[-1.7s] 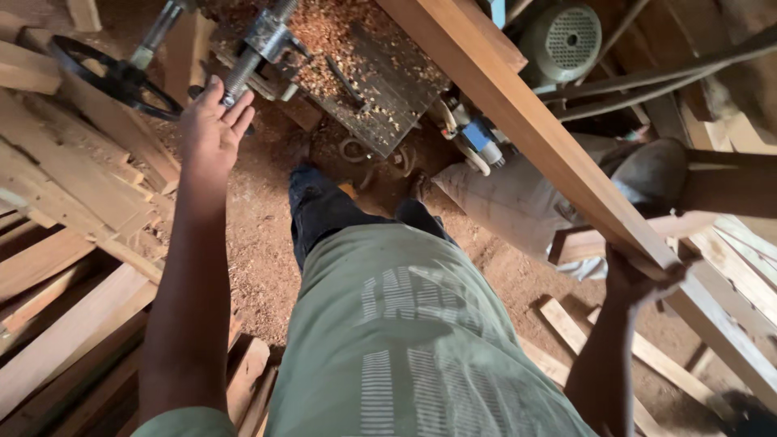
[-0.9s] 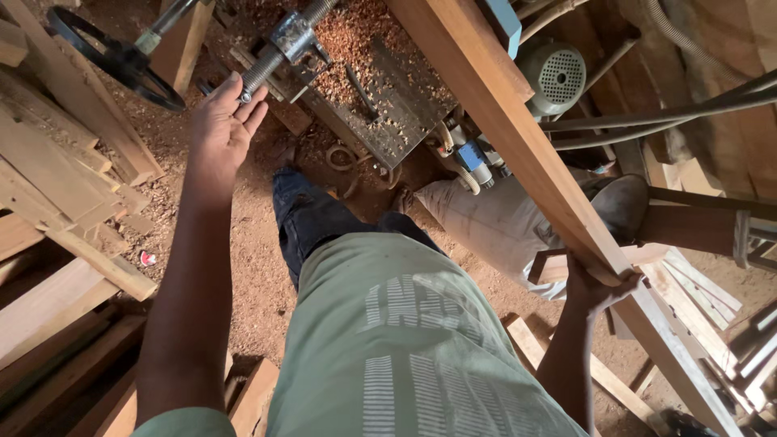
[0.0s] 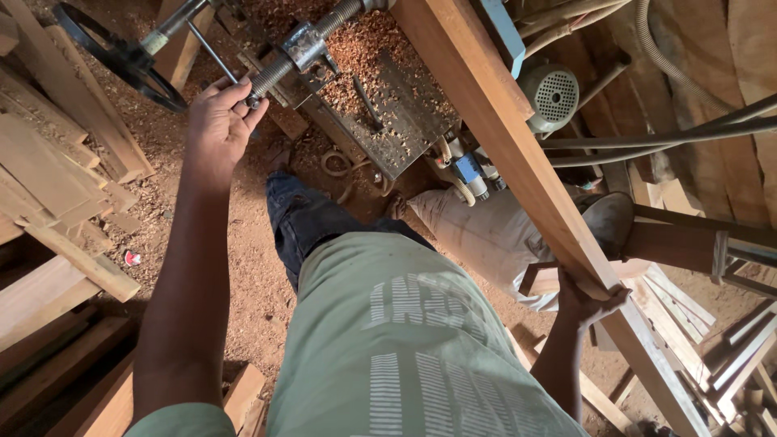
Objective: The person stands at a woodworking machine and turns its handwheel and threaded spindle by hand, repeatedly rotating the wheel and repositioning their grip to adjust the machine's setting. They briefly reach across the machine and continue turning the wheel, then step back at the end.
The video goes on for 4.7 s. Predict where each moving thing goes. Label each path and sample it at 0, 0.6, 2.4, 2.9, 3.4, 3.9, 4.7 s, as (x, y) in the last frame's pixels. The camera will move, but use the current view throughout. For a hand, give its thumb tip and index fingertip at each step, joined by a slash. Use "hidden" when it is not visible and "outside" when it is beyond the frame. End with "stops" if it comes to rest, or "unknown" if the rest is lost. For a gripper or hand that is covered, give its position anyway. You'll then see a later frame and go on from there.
long mortised wooden beam: (481, 107) (486, 104) (449, 41) (439, 28) (461, 71) (463, 74) (452, 56)
threaded clamp spindle with bar handle: (303, 46) (301, 49) (328, 44) (329, 52) (331, 48) (323, 9) (333, 65)
left hand: (246, 83)/(240, 77) (330, 182)/(326, 173) outside outside outside outside outside
right hand: (636, 292)/(618, 262) (639, 295)/(614, 259) (271, 110)/(299, 120) (275, 121)/(323, 133) (250, 110)/(264, 125) (280, 141)/(280, 141) (365, 196)/(348, 181)

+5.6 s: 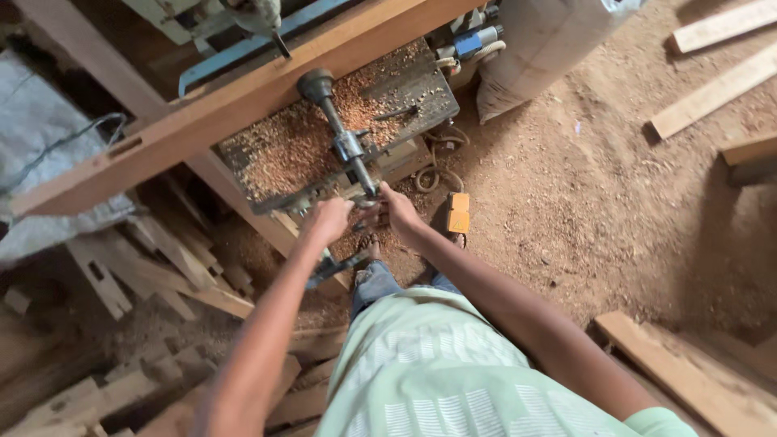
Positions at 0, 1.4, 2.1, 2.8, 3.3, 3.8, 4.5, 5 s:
small black handwheel: (368, 216) (385, 219) stops
left hand: (350, 204)/(345, 212) (332, 257)/(340, 261) (328, 252)/(341, 265) (332, 255)/(340, 259) (326, 253)/(339, 263) (327, 258)/(336, 262) (325, 258)/(337, 263) (336, 256)/(335, 250)
right hand: (383, 179)/(365, 199) (331, 291)/(346, 252) (333, 288)/(355, 258) (333, 286)/(351, 248) (335, 290)/(363, 260) (345, 283)/(357, 268) (329, 290)/(346, 265) (367, 233)/(382, 239)

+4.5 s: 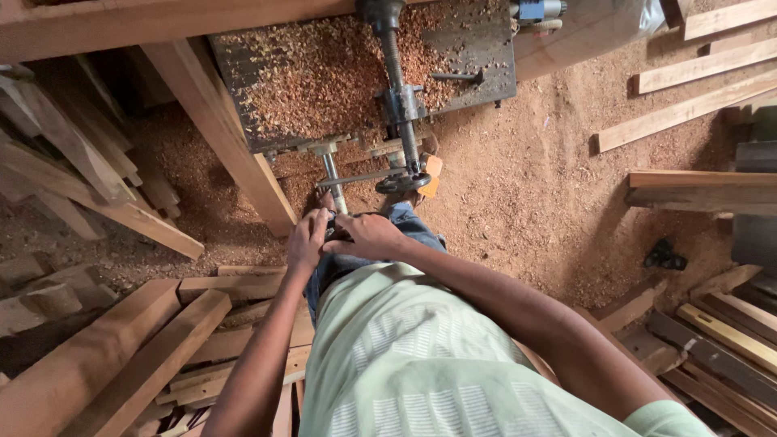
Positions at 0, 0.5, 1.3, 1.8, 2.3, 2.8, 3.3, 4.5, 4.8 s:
left hand: (322, 211)/(328, 216) (345, 215)/(338, 204) (382, 232)/(374, 190) (388, 232)/(372, 187) (389, 230)/(378, 193) (393, 229)/(378, 199) (389, 229)/(377, 196) (393, 229)/(379, 186) (391, 231)/(378, 180)
right hand: (327, 251)/(342, 222) (385, 196)/(396, 205) (383, 200)/(391, 187) (388, 196)/(396, 185) (389, 194)/(390, 189) (390, 188)/(387, 180) (393, 187)/(392, 188) (407, 191)/(409, 194) (389, 195)/(393, 193)

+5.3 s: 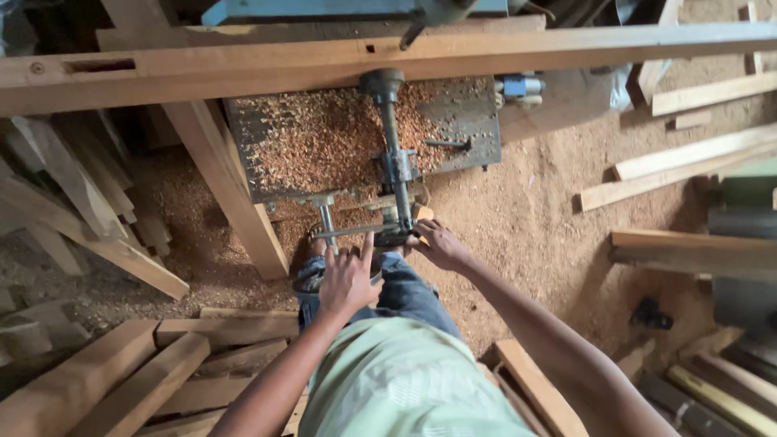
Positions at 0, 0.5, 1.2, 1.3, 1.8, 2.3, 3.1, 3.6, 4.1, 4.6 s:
left hand: (382, 283)/(367, 228) (381, 283)/(371, 231) (377, 285)/(366, 231) (377, 277)/(368, 226) (367, 267)/(368, 244) (322, 262)/(322, 267) (319, 257)/(320, 257) (324, 256)/(326, 256) (322, 253)/(326, 251) (318, 253)/(322, 258)
right hand: (399, 240)/(405, 218) (381, 248)/(403, 246) (369, 248)/(373, 243) (369, 247)/(375, 245) (373, 269)/(374, 257) (318, 307)/(346, 274) (315, 304)/(338, 270) (316, 300)/(343, 272) (315, 300)/(340, 280) (314, 300)/(338, 281)

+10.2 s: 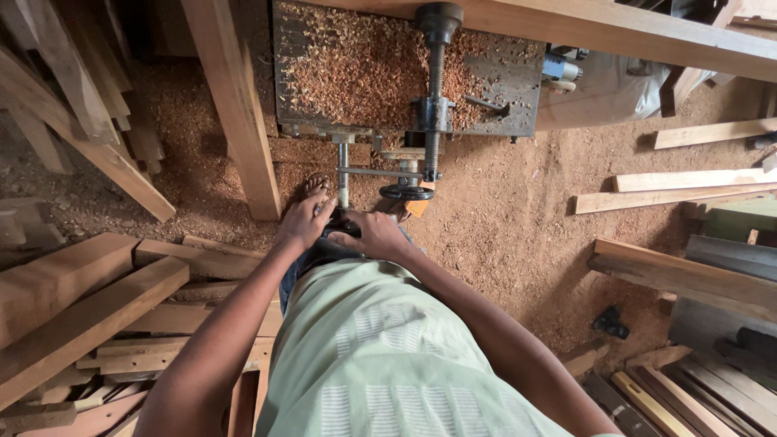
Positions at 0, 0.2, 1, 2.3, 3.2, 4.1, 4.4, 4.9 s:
left hand: (334, 196)/(325, 186) (335, 197)/(329, 201) (335, 197)/(330, 204) (336, 194)/(331, 185) (331, 200)/(328, 196) (335, 201)/(334, 197) stops
right hand: (330, 240)/(347, 217) (330, 240)/(348, 219) (330, 241)/(347, 217) (336, 239)/(350, 209) (345, 237)/(349, 232) (349, 237)/(367, 236) stops

